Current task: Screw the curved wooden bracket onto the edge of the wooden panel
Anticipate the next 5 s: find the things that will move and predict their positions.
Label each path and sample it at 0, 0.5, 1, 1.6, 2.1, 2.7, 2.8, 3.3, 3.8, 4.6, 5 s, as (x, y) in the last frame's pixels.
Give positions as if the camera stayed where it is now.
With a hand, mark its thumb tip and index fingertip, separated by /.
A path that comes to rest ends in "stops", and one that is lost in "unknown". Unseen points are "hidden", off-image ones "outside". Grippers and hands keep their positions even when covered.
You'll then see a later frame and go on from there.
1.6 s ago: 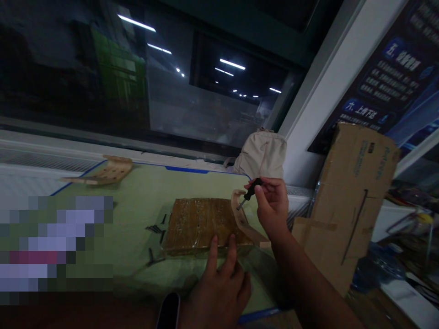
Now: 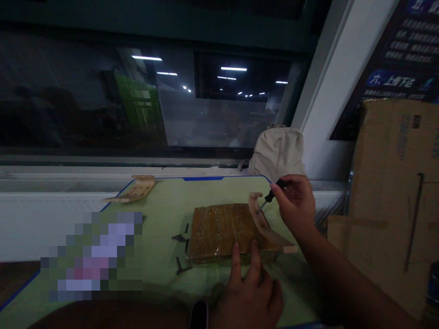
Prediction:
left hand: (281, 301)/(276, 285) (288, 321)/(276, 284) (283, 301)/(276, 285) (285, 301)/(276, 284) (277, 303)/(275, 285) (277, 304)/(277, 285) (276, 304)/(277, 285) (279, 305)/(277, 284) (279, 325)/(276, 284) (276, 303)/(275, 284) (280, 312)/(275, 284)
right hand: (271, 184)/(280, 181) (270, 184)/(278, 182) (267, 187)/(273, 179) (274, 183)/(279, 182) (271, 186)/(273, 181) stops

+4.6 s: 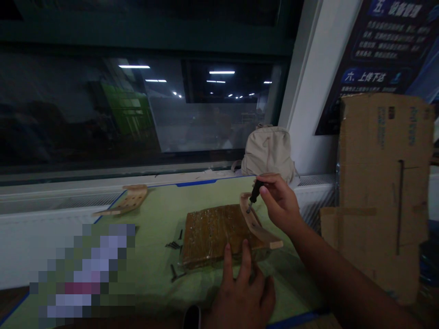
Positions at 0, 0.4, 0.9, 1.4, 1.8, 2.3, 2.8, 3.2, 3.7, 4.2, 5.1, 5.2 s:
left hand: (271, 299)/(271, 280) (275, 307)/(270, 280) (281, 318)/(270, 279) outside/(273, 280) outside/(273, 279) outside/(272, 278) outside/(272, 278) (280, 285)/(268, 275) (282, 289)/(271, 279) (284, 308)/(272, 279) outside/(272, 277) outside/(272, 278)
right hand: (258, 186)/(257, 181) (257, 187)/(257, 179) (257, 185)/(260, 179) (256, 185)/(260, 180) (251, 188)/(258, 181) (256, 183)/(262, 178) (256, 185)/(263, 178) (258, 188)/(252, 173) (255, 189)/(255, 177) (256, 187)/(257, 179) (258, 188)/(255, 179) (256, 190)/(253, 180)

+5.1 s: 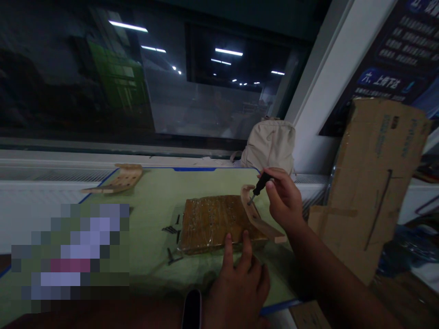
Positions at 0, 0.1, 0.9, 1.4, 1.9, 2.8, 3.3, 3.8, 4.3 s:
left hand: (277, 320)/(264, 266) (277, 319)/(265, 266) (277, 319)/(265, 267) (277, 317)/(266, 267) (278, 317)/(266, 267) (275, 288)/(265, 268) (277, 301)/(266, 267) (276, 305)/(265, 267) (274, 307)/(267, 266)

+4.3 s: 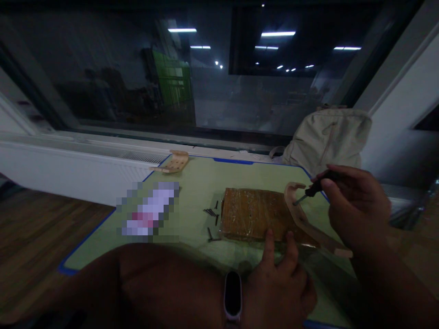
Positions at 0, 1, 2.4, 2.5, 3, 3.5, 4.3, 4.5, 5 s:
left hand: (318, 326)/(311, 279) (317, 328)/(310, 279) outside/(309, 278) outside/(308, 278) outside/(309, 277) outside/(309, 278) outside/(309, 277) outside/(309, 278) outside/(310, 278)
right hand: (319, 179)/(326, 167) (320, 178)/(335, 172) (319, 183)/(318, 169) (316, 182)/(320, 169) (316, 185)/(316, 172) (321, 182)/(320, 170) (322, 176)/(334, 173) (325, 183)/(323, 172) (327, 180)/(328, 173)

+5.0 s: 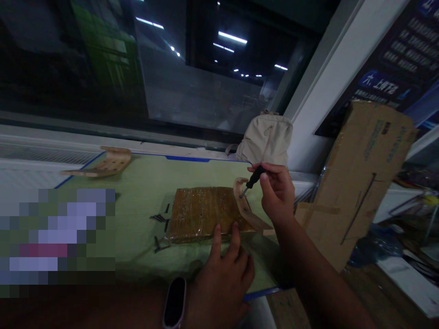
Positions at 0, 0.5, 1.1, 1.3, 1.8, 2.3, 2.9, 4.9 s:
left hand: (259, 301)/(252, 256) (258, 301)/(251, 256) (259, 301)/(251, 256) (259, 303)/(251, 257) (258, 300)/(251, 257) (258, 301)/(251, 257) (257, 302)/(251, 256) (242, 262)/(235, 241)

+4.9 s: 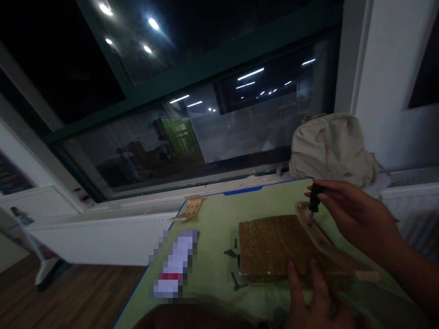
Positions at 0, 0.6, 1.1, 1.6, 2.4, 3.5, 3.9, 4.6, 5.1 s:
left hand: outside/(332, 291) (360, 323)/(328, 289) outside/(357, 318) outside/(368, 328) outside/(367, 323) outside outside outside/(367, 323) outside/(369, 323)
right hand: (316, 196)/(311, 185) (315, 196)/(320, 187) (311, 195)/(319, 187) (312, 195)/(316, 187) (319, 199)/(310, 189) (317, 202)/(311, 191) (313, 202)/(314, 190) (323, 194)/(323, 189) (325, 191)/(331, 189)

